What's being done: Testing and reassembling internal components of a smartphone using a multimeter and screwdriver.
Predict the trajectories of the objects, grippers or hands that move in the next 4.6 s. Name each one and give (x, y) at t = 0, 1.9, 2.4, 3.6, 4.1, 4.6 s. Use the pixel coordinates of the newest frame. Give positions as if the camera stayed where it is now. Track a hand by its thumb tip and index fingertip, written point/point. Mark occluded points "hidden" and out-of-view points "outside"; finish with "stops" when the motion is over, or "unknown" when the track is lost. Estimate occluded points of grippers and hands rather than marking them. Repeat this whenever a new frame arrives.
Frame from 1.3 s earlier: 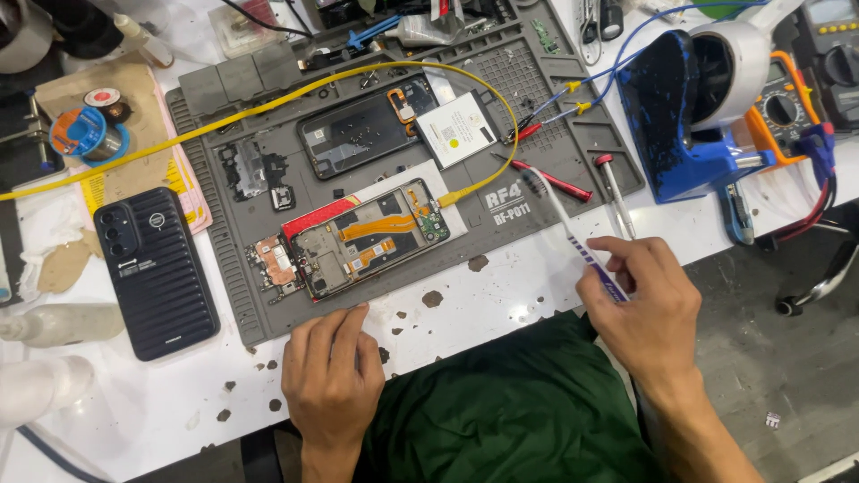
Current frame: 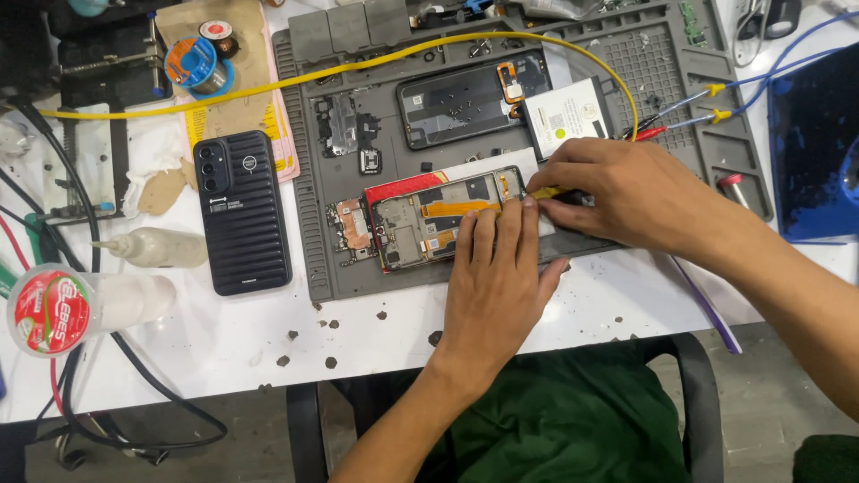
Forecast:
yellow charging cable: (362, 64) hidden (84, 227) stops
phone motherboard with copper shield: (352, 227) (352, 227) (352, 227) (349, 223) (344, 225) (390, 224)
right hand: (543, 212)/(537, 191) outside (475, 455)/(464, 441) (518, 217)/(531, 171) (515, 214)/(526, 176) (450, 200)/(456, 180)

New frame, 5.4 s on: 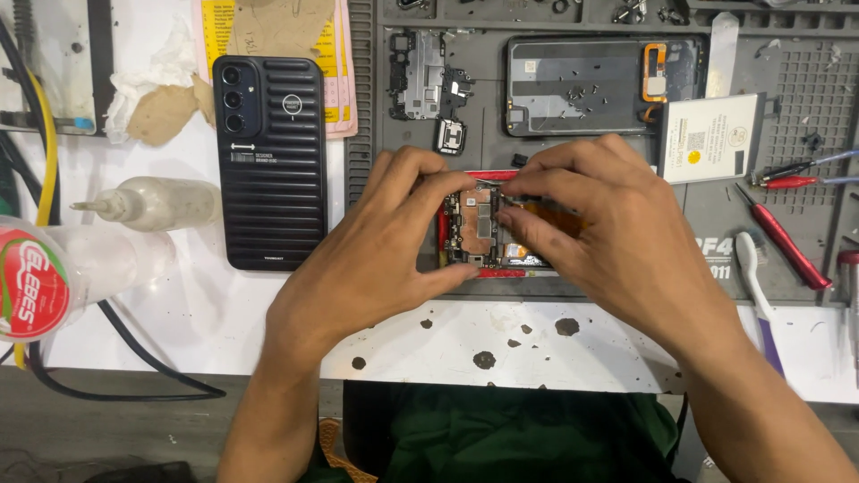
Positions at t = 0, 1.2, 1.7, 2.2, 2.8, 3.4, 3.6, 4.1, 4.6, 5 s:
phone motherboard with copper shield: (474, 225) (479, 224) (478, 225) (479, 222) (478, 221) (480, 221) (479, 217) (480, 205) stops
left hand: (475, 275)/(475, 185) (459, 266)/(474, 184) (459, 266)/(459, 202) (449, 271)/(450, 271) (462, 279)/(468, 253) (486, 276)/(455, 213) (488, 277)/(460, 212) (487, 269)/(469, 201) (492, 270)/(473, 200) (491, 270)/(474, 210)
right hand: (509, 221)/(510, 194) (513, 247)/(506, 238) (502, 249)/(514, 218) (497, 252)/(508, 181) (500, 252)/(486, 206) (499, 254)/(485, 211) (499, 246)/(485, 209) (503, 246)/(495, 191) (505, 242)/(492, 196) (504, 244)/(493, 202)

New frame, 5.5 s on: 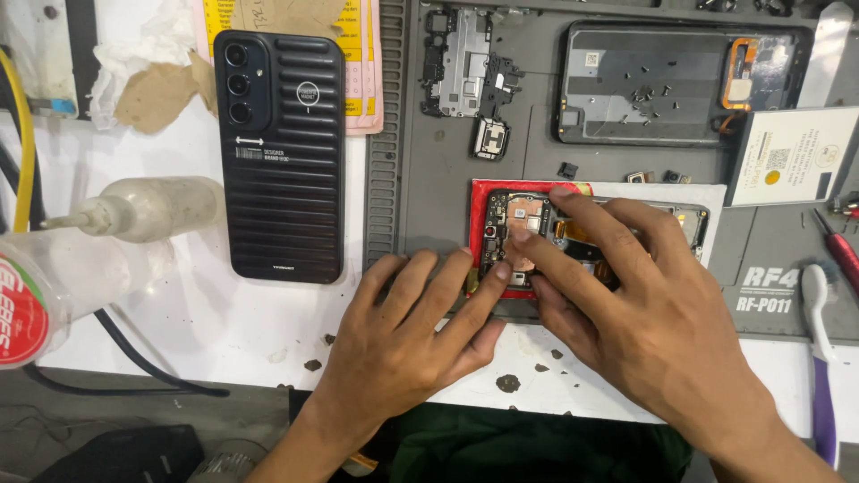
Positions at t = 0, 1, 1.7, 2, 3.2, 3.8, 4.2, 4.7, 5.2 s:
phone motherboard with copper shield: (517, 239) (513, 232) (520, 234) (521, 258) stops
small silver-rimmed camera module: (639, 177) (639, 177) (639, 177) (643, 178) (666, 185) (520, 282) (508, 291) stops
left hand: (500, 310)/(501, 267) (489, 325)/(492, 287) (481, 319)/(494, 284) (483, 331)/(519, 267) (515, 320)/(480, 267) (485, 312)/(481, 295) (498, 288)/(500, 271) (499, 316)/(490, 296) (494, 333)/(496, 299)
right hand: (537, 274)/(523, 227) (550, 299)/(523, 258) (550, 299)/(519, 255) (630, 238)/(633, 206) (659, 197)/(680, 188) (534, 292)/(528, 274) (528, 309)/(519, 285) (544, 318)/(524, 293) (539, 334)/(521, 301)

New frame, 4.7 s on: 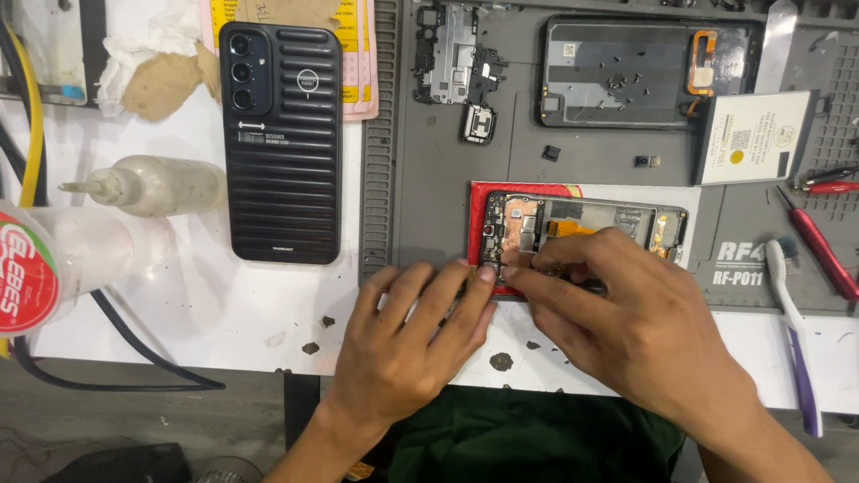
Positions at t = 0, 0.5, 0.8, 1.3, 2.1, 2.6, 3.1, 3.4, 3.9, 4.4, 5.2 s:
small black camera module with connector: (647, 161) (647, 161) (647, 161) (647, 161) (647, 161) (648, 165) (642, 174) (614, 178) (470, 249) (481, 248) (496, 228)
left hand: (492, 294)/(483, 272) (488, 311)/(489, 277) (485, 311)/(487, 273) (482, 312)/(477, 273) (482, 307)/(485, 275) (476, 303)/(482, 275) (470, 310)/(485, 280) (470, 306)/(478, 278) (491, 315)/(467, 250) (507, 325)/(461, 237) (471, 279)/(463, 240)
right hand: (534, 293)/(515, 269) (530, 310)/(512, 278) (532, 312)/(511, 278) (549, 306)/(508, 264) (719, 179)/(721, 159) (660, 173)/(664, 151) (652, 177)/(670, 166) (621, 193)/(632, 186) (516, 244)/(490, 245) (490, 265)/(494, 239) (514, 229)/(511, 215)

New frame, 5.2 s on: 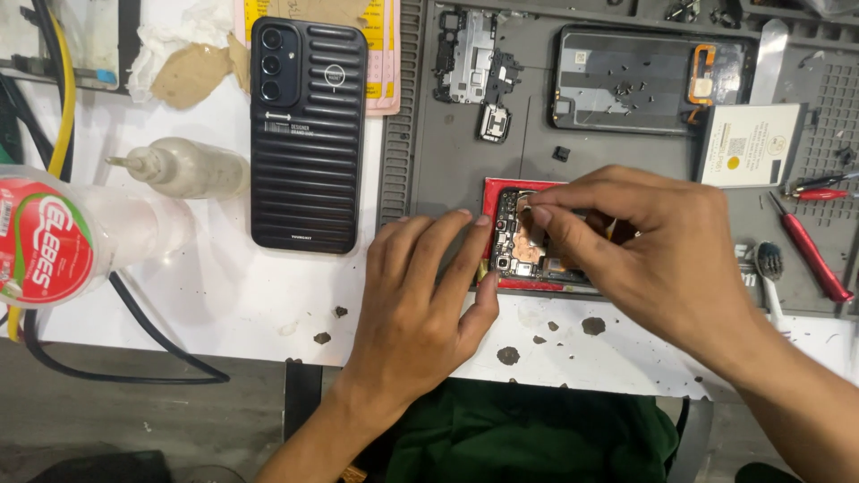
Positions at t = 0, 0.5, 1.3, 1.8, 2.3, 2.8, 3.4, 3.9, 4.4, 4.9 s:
small black camera module with connector: (525, 209) (511, 218) (516, 216) (514, 219) (510, 221) hidden hidden hidden hidden hidden
left hand: (488, 267)/(483, 228) (488, 271)/(495, 234) (474, 272)/(498, 227) (475, 272)/(497, 230) (480, 270)/(503, 237) (484, 270)/(511, 228) (487, 311)/(497, 274) (493, 289)/(508, 256) (546, 295)/(513, 229) (515, 307)/(505, 265)
right hand: (534, 217)/(530, 205) (517, 219)/(522, 234) (523, 212)/(555, 255) (518, 222)/(548, 239) (519, 217)/(539, 227) (605, 194)/(630, 203) (699, 292)/(707, 293) (690, 331)/(702, 333) (653, 314)/(693, 266) (661, 295)/(732, 248)

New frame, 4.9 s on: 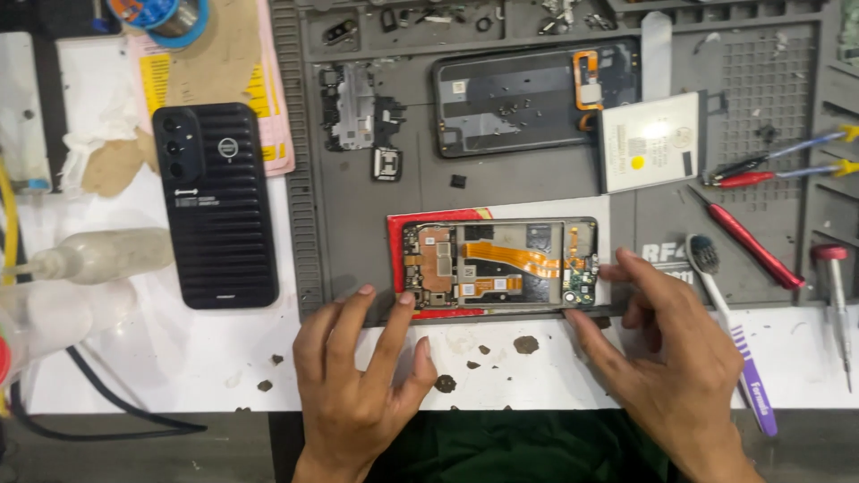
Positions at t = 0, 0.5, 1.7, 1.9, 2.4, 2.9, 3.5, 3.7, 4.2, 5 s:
small black square camera module: (458, 181) (458, 181) (466, 202) (477, 199) (559, 266) (624, 315) (647, 331) (644, 331) (644, 328) (639, 310)
left hand: (421, 343)/(406, 303) (434, 326)/(414, 292) (472, 193)/(478, 186) (490, 207)/(492, 199) (573, 264)/(572, 262) (647, 302)/(654, 296) (680, 332)/(692, 320) (680, 331)/(693, 319) (676, 324)/(693, 309) (615, 279)/(614, 259)
right hand: (577, 311)/(628, 259) (583, 309)/(644, 253) (620, 321)/(652, 282) (635, 322)/(655, 279) (633, 322)/(647, 289) (652, 326)/(644, 314) (663, 342)/(654, 322) (662, 334)/(651, 317) (655, 340)/(661, 319) (663, 316)/(674, 301)

